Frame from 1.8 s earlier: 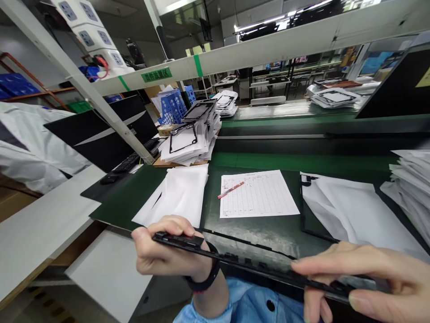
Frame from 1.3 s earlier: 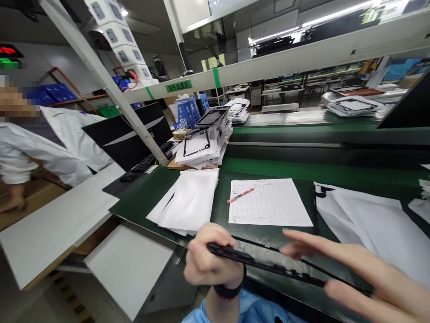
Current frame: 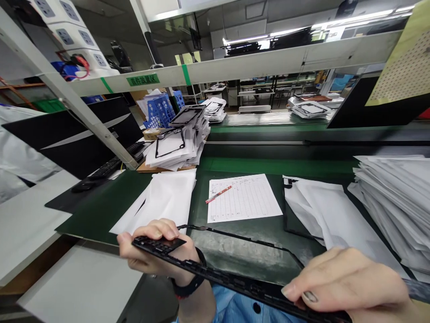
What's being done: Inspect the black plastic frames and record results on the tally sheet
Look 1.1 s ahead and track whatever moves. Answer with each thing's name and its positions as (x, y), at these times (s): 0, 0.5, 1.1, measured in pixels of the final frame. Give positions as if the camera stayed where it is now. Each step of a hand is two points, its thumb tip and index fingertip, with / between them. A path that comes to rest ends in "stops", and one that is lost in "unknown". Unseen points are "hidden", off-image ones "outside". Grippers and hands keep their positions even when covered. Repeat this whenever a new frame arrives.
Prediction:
left hand: (128, 225)/(157, 240) (136, 224)/(160, 235) (141, 216)/(164, 228)
right hand: (332, 310)/(310, 301) outside/(304, 307) (317, 313)/(309, 301)

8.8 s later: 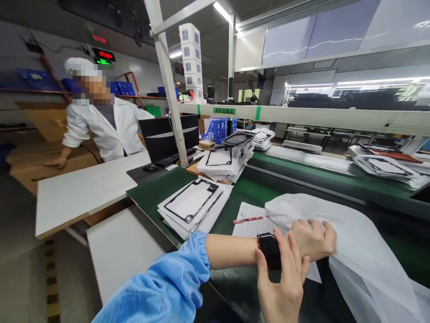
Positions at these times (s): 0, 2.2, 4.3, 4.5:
red pen: (248, 219) (280, 206) hidden (288, 242)
white foam wrapping sheet: (356, 251) (271, 301) hidden hidden
left hand: (319, 226)/(318, 223) (252, 292)/(248, 304) unknown
right hand: (259, 248)/(270, 230) (278, 208)/(279, 217) (305, 258)/(304, 283) (297, 245)/(287, 249)

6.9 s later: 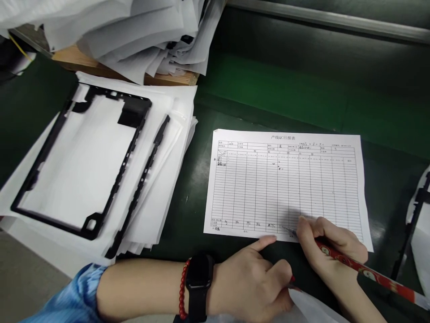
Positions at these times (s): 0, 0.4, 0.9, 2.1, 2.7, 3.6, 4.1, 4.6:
red pen: (356, 266) (345, 254) (346, 258) (357, 264) (351, 261) (347, 259) (354, 262) (356, 265)
white foam wrapping sheet: (314, 309) (305, 304) (308, 303) (312, 312) (310, 309) (308, 304) (312, 309) (310, 312)
right hand: (298, 217)/(315, 253) (299, 209)/(304, 228) (300, 214)/(313, 248) (298, 214)/(316, 248) (297, 213)/(314, 246) (300, 215)/(316, 247) stops

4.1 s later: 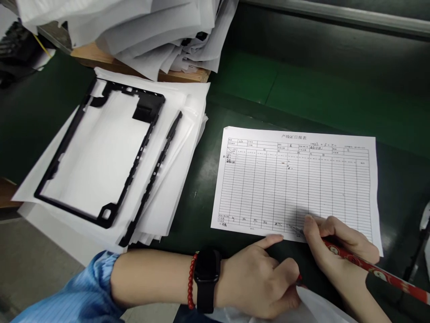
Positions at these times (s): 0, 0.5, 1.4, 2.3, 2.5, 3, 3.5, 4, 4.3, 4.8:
red pen: (364, 265) (367, 267) (367, 268) (364, 266) (359, 263) (357, 258) (364, 264) (364, 266) (364, 266) (368, 269)

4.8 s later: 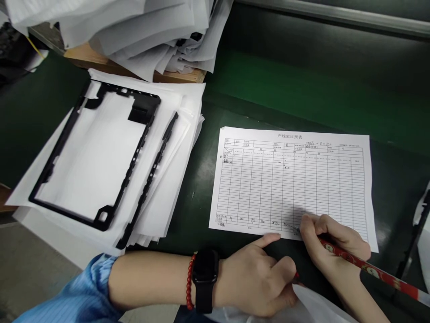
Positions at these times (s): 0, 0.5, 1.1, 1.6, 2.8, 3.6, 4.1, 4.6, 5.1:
red pen: (361, 265) (386, 266) (356, 262) (365, 268) (358, 262) (339, 265) (341, 269) (342, 262) (340, 265)
white foam wrapping sheet: (314, 307) (312, 309) (309, 293) (311, 291) (322, 318) (309, 304) (308, 307) (309, 307) (312, 310)
paper tally sheet: (294, 186) (286, 182) (270, 192) (271, 192) (266, 189) stops
left hand: (300, 292)/(288, 277) (297, 292)/(280, 280) (293, 291)/(267, 282) (295, 288)/(270, 280) (304, 295)/(280, 279) (298, 285)/(284, 278) (298, 286)/(285, 279) (298, 288)/(284, 278) (305, 291)/(281, 279)
right hand: (303, 213)/(322, 247) (345, 206)/(333, 226) (316, 214)/(315, 219) (330, 216)/(311, 230) (289, 211)/(313, 246) (291, 216)/(309, 250) (291, 218)/(304, 248) (288, 216)/(306, 247) (288, 215)/(304, 247)

